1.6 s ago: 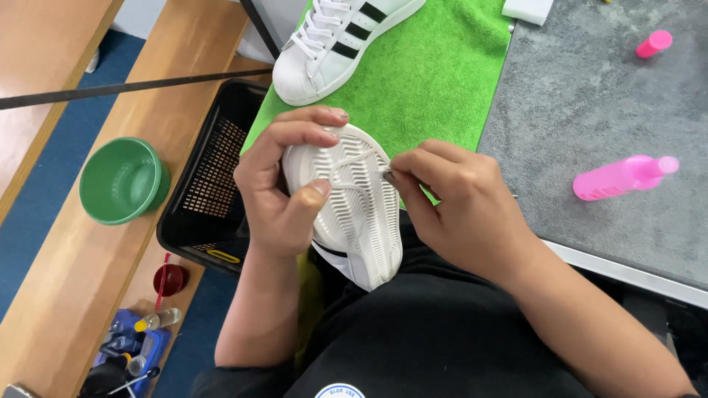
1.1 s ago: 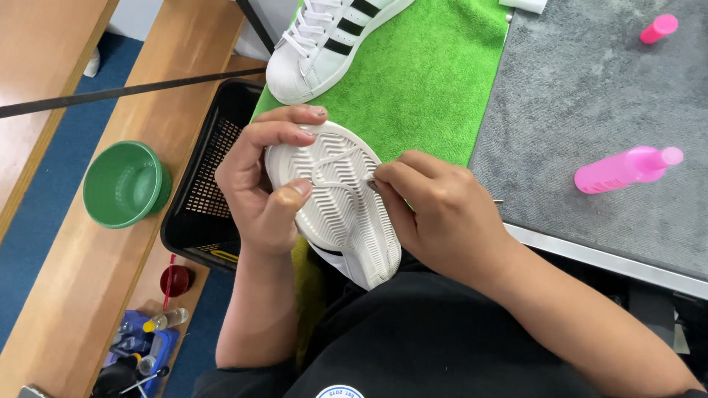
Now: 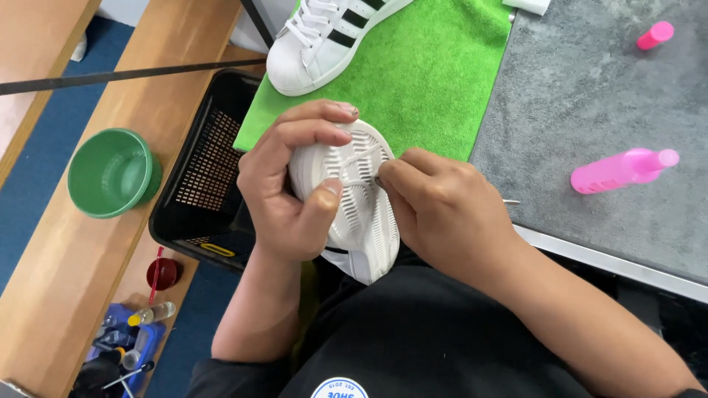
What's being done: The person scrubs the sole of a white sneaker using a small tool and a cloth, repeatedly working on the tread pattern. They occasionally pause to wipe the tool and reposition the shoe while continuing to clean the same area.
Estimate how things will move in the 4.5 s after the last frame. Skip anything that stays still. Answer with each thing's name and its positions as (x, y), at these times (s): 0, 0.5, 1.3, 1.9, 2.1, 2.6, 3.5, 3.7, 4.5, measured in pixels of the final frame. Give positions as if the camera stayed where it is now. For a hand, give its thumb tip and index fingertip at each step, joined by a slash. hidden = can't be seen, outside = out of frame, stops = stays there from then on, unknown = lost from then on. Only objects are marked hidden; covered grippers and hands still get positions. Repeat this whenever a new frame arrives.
white sneaker with black stripes: (354, 199) (355, 202) (309, 210) (313, 206) (316, 201) (330, 193) (338, 196) stops
thin metal tool with white cloth tip: (377, 179) (374, 185) (411, 192) (362, 184) (348, 168) (353, 173) (379, 151) (374, 156) (374, 155)
left hand: (335, 176)/(345, 143) (343, 182)/(353, 147) (256, 213)/(250, 181) (256, 201)/(251, 165) (270, 197)/(266, 156) (300, 177)/(300, 141) (302, 180)/(301, 140) (302, 180)/(302, 138) (317, 183)/(317, 143)
right hand: (387, 181)/(402, 195) (399, 187)/(408, 204) (419, 193)/(416, 189) (368, 189)/(373, 183) (355, 172)/(358, 173) (380, 167)/(380, 187) (390, 151)/(393, 161) (383, 156)/(386, 166) (384, 156)/(386, 166)

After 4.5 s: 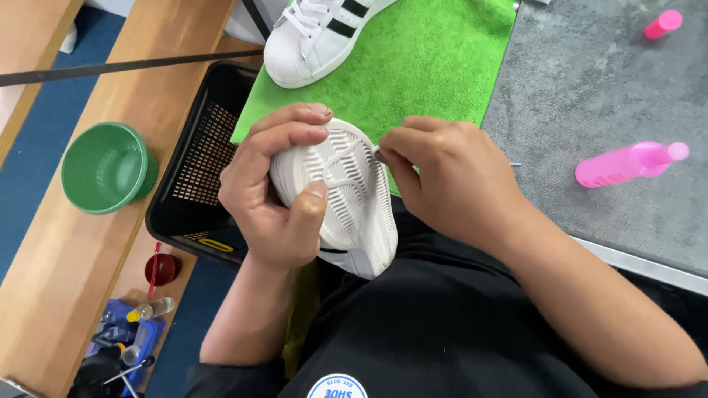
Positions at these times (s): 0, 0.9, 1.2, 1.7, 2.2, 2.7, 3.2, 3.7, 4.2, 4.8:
white sneaker with black stripes: (345, 197) (352, 202) (349, 200) (352, 199) (344, 201) (312, 190) (298, 197) (278, 232) (250, 288) (315, 267)
thin metal tool with white cloth tip: (376, 150) (385, 154) (380, 154) (373, 179) (364, 179) (402, 168) (408, 173) (514, 231) (551, 210) (523, 232)
left hand: (319, 181)/(319, 139) (331, 186)/(335, 144) (328, 184)/(333, 145) (331, 184)/(335, 142) (318, 186)/(322, 144) (257, 174)/(259, 113) (235, 167)/(234, 116) (209, 193)/(231, 117) (91, 232)/(110, 73) (221, 206)/(255, 109)
right hand: (386, 151)/(389, 161) (382, 156)/(392, 175) (386, 154)/(384, 165) (394, 180)/(395, 189) (366, 178)/(367, 183) (388, 171)/(379, 163) (405, 173)/(391, 168) (521, 226)/(502, 242) (565, 210)/(548, 201) (527, 239)/(521, 217)

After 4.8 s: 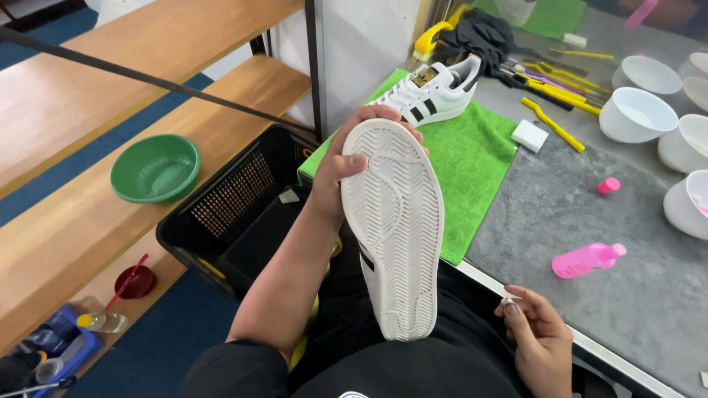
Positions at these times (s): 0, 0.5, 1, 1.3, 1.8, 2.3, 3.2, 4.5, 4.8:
white sneaker with black stripes: (395, 223) (393, 230) (393, 233) (393, 235) (385, 237) (388, 234) (400, 226) stops
thin metal tool with white cloth tip: (508, 300) (512, 310) (490, 303) (424, 251) (411, 243) (409, 247) (466, 262) (399, 269) (406, 269)
left hand: (365, 162)/(395, 124) (359, 174)/(388, 132) (377, 181)/(394, 138) (385, 184)/(390, 142) (396, 185)/(395, 146) (399, 180)/(396, 144) (369, 193)/(386, 147) (391, 212)/(392, 155) (394, 213)/(394, 157)
right hand: (510, 306)/(507, 288) (518, 314)/(514, 309) (490, 304)/(491, 301) (437, 260)/(433, 252) (432, 242)/(423, 246) (436, 247)/(429, 258) (460, 262)/(467, 260) (414, 272)/(406, 265) (420, 276)/(413, 266)

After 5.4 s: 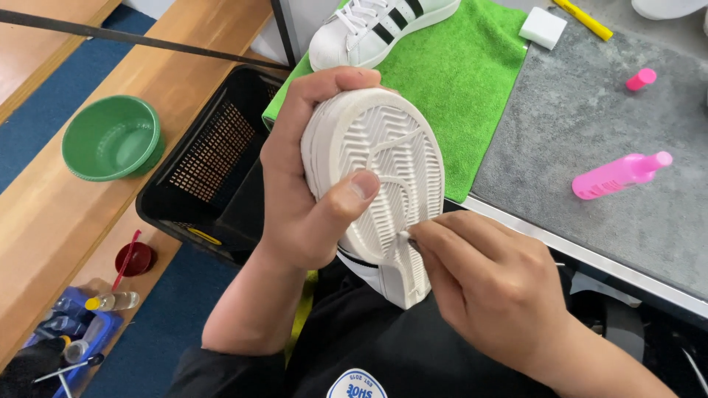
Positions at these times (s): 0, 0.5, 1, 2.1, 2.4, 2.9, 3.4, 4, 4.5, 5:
white sneaker with black stripes: (383, 192) (379, 192) (383, 193) (377, 184) (383, 181) (384, 186) (384, 185) (383, 182) (372, 177) (314, 183)
thin metal tool with white cloth tip: (406, 238) (396, 232) (400, 228) (454, 215) (415, 229) (392, 244) (396, 241) (392, 240) (500, 204) (512, 218)
left hand: (370, 176)/(362, 87) (367, 171)/(357, 84) (372, 168)/(359, 85) (329, 146)/(348, 76) (348, 141)/(353, 66) (373, 166)/(363, 81) (370, 168)/(361, 85) (369, 160)/(363, 80) (332, 152)/(338, 71) (241, 108)/(289, 66)
right hand: (423, 241)/(415, 231) (424, 233)/(406, 231) (423, 231)/(408, 226) (461, 219)/(449, 203) (430, 242)/(418, 228) (412, 254)/(400, 238) (416, 247)/(403, 240) (409, 245)/(397, 238) (508, 205)/(506, 203) (520, 217)/(510, 215)

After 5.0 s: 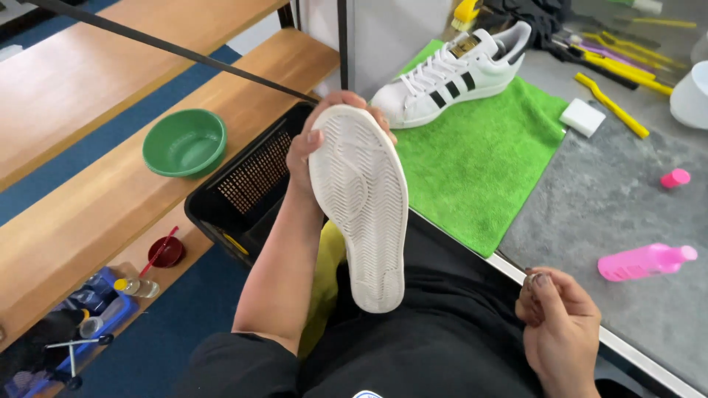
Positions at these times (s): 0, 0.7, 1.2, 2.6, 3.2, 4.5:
white sneaker with black stripes: (363, 205) (369, 210) (371, 210) (444, 226) (444, 228) (442, 221)
thin metal tool with white cloth tip: (532, 279) (526, 277) (519, 278) (494, 218) (482, 211) (487, 204)
left hand: (322, 135)/(363, 110) (325, 120)/(375, 106) (330, 125)/(378, 108) (411, 176)/(422, 137) (429, 198)/(435, 149) (435, 194)/(439, 143)
right hand: (540, 279)/(531, 275) (533, 277)/(522, 276) (524, 278)/(513, 279) (510, 222)/(501, 219) (501, 211)/(497, 220) (493, 204)/(485, 211)

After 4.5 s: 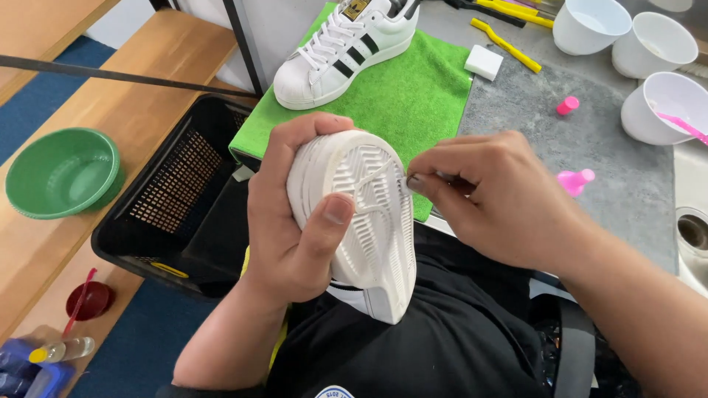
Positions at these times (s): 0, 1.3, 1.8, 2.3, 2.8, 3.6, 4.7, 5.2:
white sneaker with black stripes: (361, 221) (354, 210) (355, 204) (360, 199) (364, 197) (365, 204) (384, 212) (387, 207)
thin metal tool with white cloth tip: (410, 180) (390, 199) (391, 193) (388, 187) (400, 167) (399, 171) (426, 197) (423, 186)
left hand: (343, 198)/(341, 131) (341, 185)/(336, 119) (342, 174)/(341, 117) (337, 163)/(333, 113) (337, 159)/(333, 114) (331, 174)/(328, 118) (344, 214)/(335, 145) (374, 215)/(353, 142)
right hand: (416, 179)/(410, 187) (395, 193)/(398, 204) (422, 194)/(416, 201) (420, 183)/(406, 191) (417, 166)/(420, 181) (408, 172)/(421, 191) (439, 206)/(437, 202) (448, 193)/(444, 207)

